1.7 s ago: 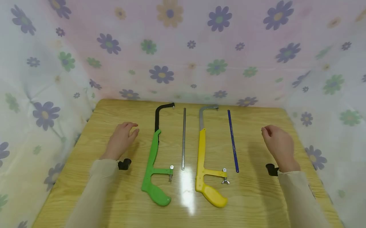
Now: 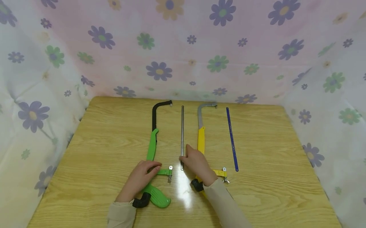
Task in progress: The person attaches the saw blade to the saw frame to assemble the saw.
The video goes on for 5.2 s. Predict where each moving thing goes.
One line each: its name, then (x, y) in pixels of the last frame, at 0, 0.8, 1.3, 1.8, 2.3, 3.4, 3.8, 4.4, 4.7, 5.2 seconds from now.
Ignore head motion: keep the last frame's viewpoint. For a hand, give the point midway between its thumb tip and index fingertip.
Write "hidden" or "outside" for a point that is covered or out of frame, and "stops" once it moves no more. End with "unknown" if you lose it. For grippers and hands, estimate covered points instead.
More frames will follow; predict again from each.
grey metal saw blade: (182, 137) (181, 137) (181, 137) (186, 137) (190, 137) (185, 139) (185, 140) (185, 139) (178, 137) (178, 137)

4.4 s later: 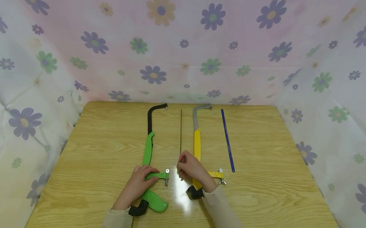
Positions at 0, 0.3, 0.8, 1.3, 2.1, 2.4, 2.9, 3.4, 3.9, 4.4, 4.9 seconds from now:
right hand: (181, 164) (180, 164) (177, 153) (179, 155) (186, 154) (187, 150) (185, 151) (183, 154) (183, 155) (179, 154) (184, 149)

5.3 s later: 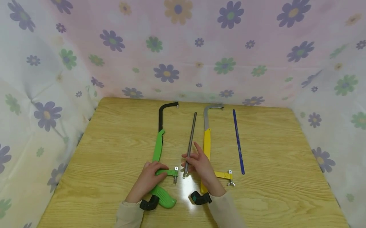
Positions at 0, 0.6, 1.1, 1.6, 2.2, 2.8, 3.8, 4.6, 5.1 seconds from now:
grey metal saw blade: (190, 144) (190, 143) (183, 140) (182, 138) (179, 136) stops
right hand: (194, 150) (189, 154) (185, 153) (183, 152) (182, 152) (182, 152) (182, 155) (180, 161) (180, 162)

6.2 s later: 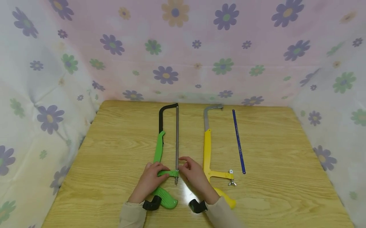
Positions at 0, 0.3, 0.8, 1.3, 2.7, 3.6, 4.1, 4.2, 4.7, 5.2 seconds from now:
right hand: (181, 164) (181, 174) (180, 185) stops

